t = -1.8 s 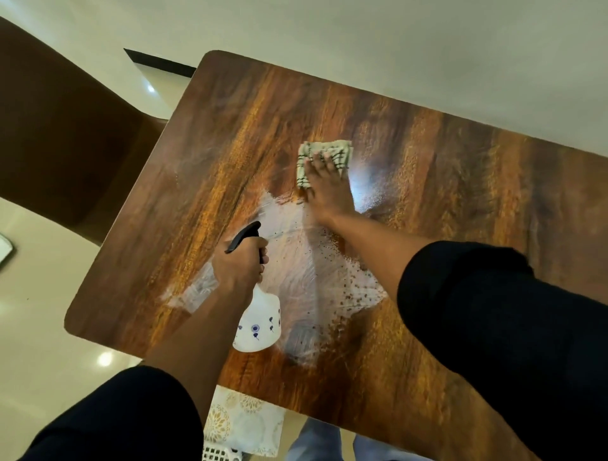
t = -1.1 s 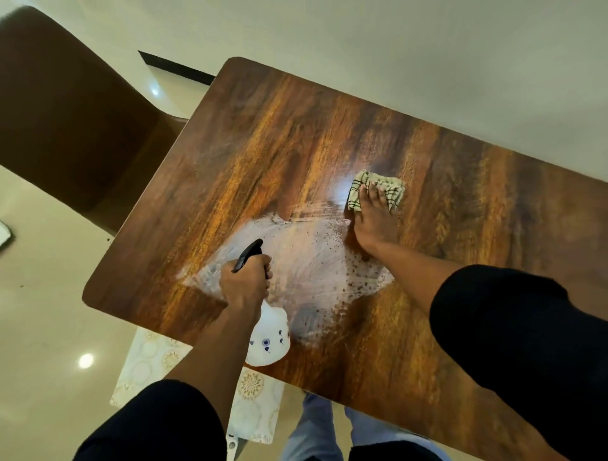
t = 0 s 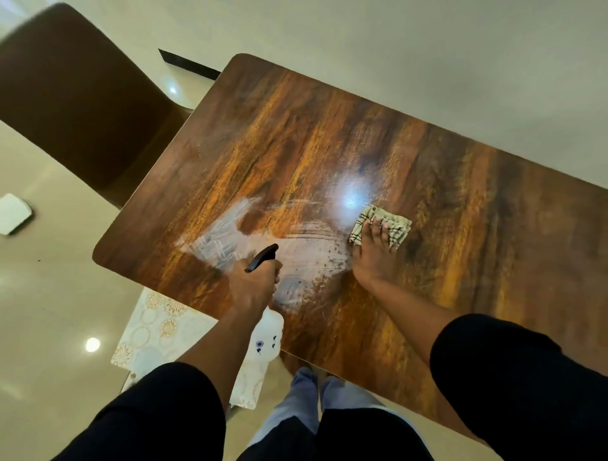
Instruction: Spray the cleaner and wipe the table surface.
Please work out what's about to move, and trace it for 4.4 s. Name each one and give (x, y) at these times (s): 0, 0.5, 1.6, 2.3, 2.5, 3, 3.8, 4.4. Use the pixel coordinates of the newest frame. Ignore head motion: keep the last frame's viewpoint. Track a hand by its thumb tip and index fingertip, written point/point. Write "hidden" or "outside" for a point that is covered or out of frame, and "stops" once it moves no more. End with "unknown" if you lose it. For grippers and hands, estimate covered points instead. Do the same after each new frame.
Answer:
folded checkered cloth: (381, 227) (339, 260) (301, 232) (192, 242) (223, 207) (231, 209) (288, 213) (329, 253)
white spray bottle with black nozzle: (265, 323) (286, 351) (235, 361) (190, 329) (188, 326) (183, 331) (197, 366) (205, 383)
left hand: (275, 265)/(271, 266) (294, 290)/(293, 293) (242, 288)/(229, 290) (187, 261)/(168, 266) (184, 260)/(174, 265) (181, 266)/(167, 271) (211, 298)/(204, 300) (223, 316)/(225, 310)
right hand: (354, 244)/(369, 220) (348, 291)/(332, 264) (306, 259)/(292, 233) (207, 280)/(192, 265) (230, 232)/(210, 207) (227, 238)/(220, 210) (275, 240)/(276, 213) (323, 280)/(318, 250)

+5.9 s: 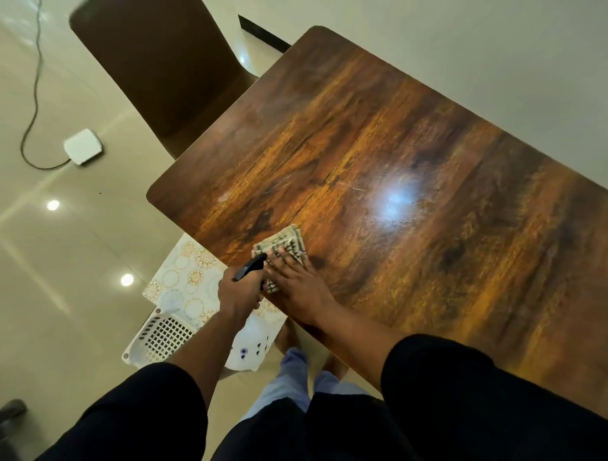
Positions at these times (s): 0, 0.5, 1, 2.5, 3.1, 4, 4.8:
folded checkered cloth: (280, 250) (354, 183) (288, 177) (280, 210) (359, 250) (476, 335) (506, 448)
white spray bottle with black nozzle: (249, 333) (227, 303) (221, 287) (229, 297) (268, 327) (348, 381) (339, 428)
left hand: (262, 274)/(259, 273) (245, 244)/(242, 247) (233, 230)/(235, 233) (249, 238)/(244, 241) (290, 270)/(284, 271) (385, 330)/(380, 327) (399, 398)/(395, 395)
right hand: (274, 288)/(266, 260) (341, 206)/(344, 180) (272, 202)/(274, 174) (283, 239)/(271, 214) (343, 275)/(344, 245) (445, 351)/(461, 323) (475, 460)/(494, 430)

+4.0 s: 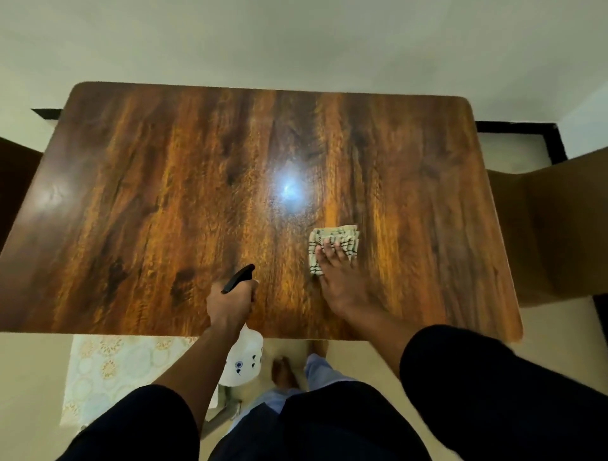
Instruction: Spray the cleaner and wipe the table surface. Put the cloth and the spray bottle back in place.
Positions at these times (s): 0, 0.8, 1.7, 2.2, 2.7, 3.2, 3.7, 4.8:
folded checkered cloth: (333, 245) (398, 312) (482, 324) (431, 342) (301, 423) outside outside (107, 426)
white spray bottle with black nozzle: (242, 347) (257, 394) (366, 414) (365, 437) outside outside outside (131, 459)
left hand: (253, 288)/(244, 288) (290, 330)/(288, 330) (385, 346)/(383, 349) (372, 357)/(353, 349) (252, 455)/(256, 438) outside outside (143, 440)/(135, 430)
right hand: (320, 272)/(320, 244) (385, 335)/(386, 304) (491, 319)/(477, 307) (433, 344)/(418, 318) (302, 416)/(295, 391) outside outside/(94, 458) (121, 420)/(111, 417)

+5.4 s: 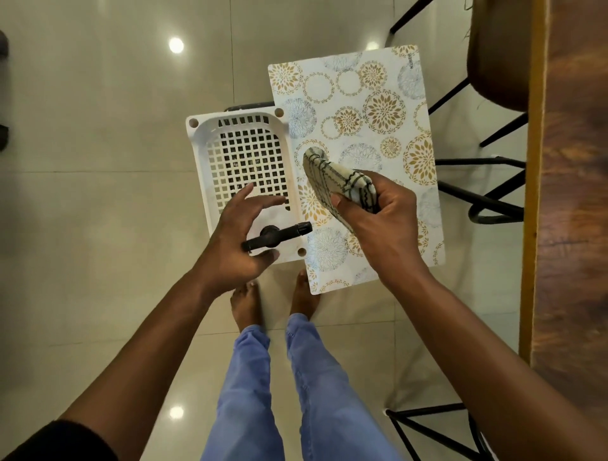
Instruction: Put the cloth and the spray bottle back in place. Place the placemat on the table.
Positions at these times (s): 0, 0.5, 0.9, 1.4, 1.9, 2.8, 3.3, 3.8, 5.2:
folded checkered cloth: (340, 186) (254, 159) (241, 135) (246, 145) (247, 154) stops
white floral placemat: (359, 166) (359, 166) (359, 166) (359, 166) (359, 166) (359, 166) (359, 166) (359, 166) (393, 173)
left hand: (275, 253)/(279, 204) (228, 94)/(272, 134) (226, 136)/(232, 130) (239, 160)/(233, 143) (235, 163)/(206, 117) (220, 139)/(212, 125) (374, 230)/(395, 230) (326, 283)/(309, 306) (387, 261)/(396, 258)
right hand: (338, 195)/(340, 175) (287, 179)/(250, 146) (306, 142)/(275, 79) (277, 153)/(274, 119) (267, 158)/(261, 134) (272, 158)/(279, 130) (366, 227)/(366, 218) (365, 276)/(377, 288) (389, 284)/(388, 265)

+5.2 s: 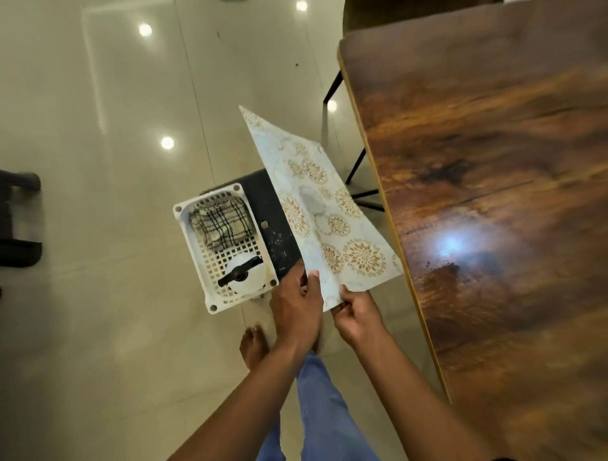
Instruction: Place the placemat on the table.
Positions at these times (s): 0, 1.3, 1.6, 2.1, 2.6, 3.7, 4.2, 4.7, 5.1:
white floral placemat: (318, 209) (437, 168) (605, 293) outside outside outside outside outside outside
left hand: (313, 269)/(321, 266) (283, 268)/(300, 223) (458, 348)/(481, 319) outside outside outside outside outside outside
right hand: (337, 290)/(337, 276) outside outside outside outside outside outside outside outside

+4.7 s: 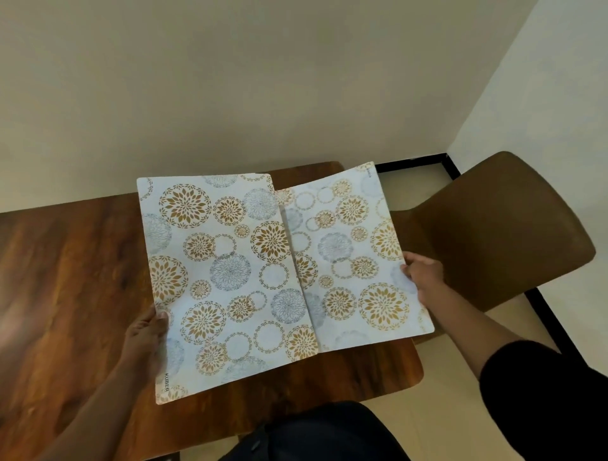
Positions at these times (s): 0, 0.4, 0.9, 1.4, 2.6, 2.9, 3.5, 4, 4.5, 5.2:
white floral placemat: (337, 252) (329, 258) (328, 259) (324, 260) (324, 261) (324, 261) (324, 260) (325, 260) (324, 260) (317, 267)
stack of white floral placemats: (227, 278) (245, 280) (249, 285) (252, 284) (251, 286) (250, 285) (247, 285) (249, 288) (249, 290) (206, 309)
left hand: (164, 317)/(177, 303) (183, 316)/(195, 303) (188, 322)/(198, 311) (190, 319)/(198, 308) (193, 325)/(199, 311) (192, 323)/(198, 311) (188, 326)/(194, 314) (190, 330)/(194, 317) (192, 333)/(198, 319) (145, 366)/(153, 349)
right hand: (403, 268)/(401, 256) (390, 269)/(388, 258) (383, 268)/(383, 255) (380, 273)/(380, 261) (381, 270)/(381, 258) (383, 271)/(381, 259) (372, 275)/(372, 264) (366, 278)/(382, 262) (367, 280)/(381, 264) (269, 285)/(266, 278)

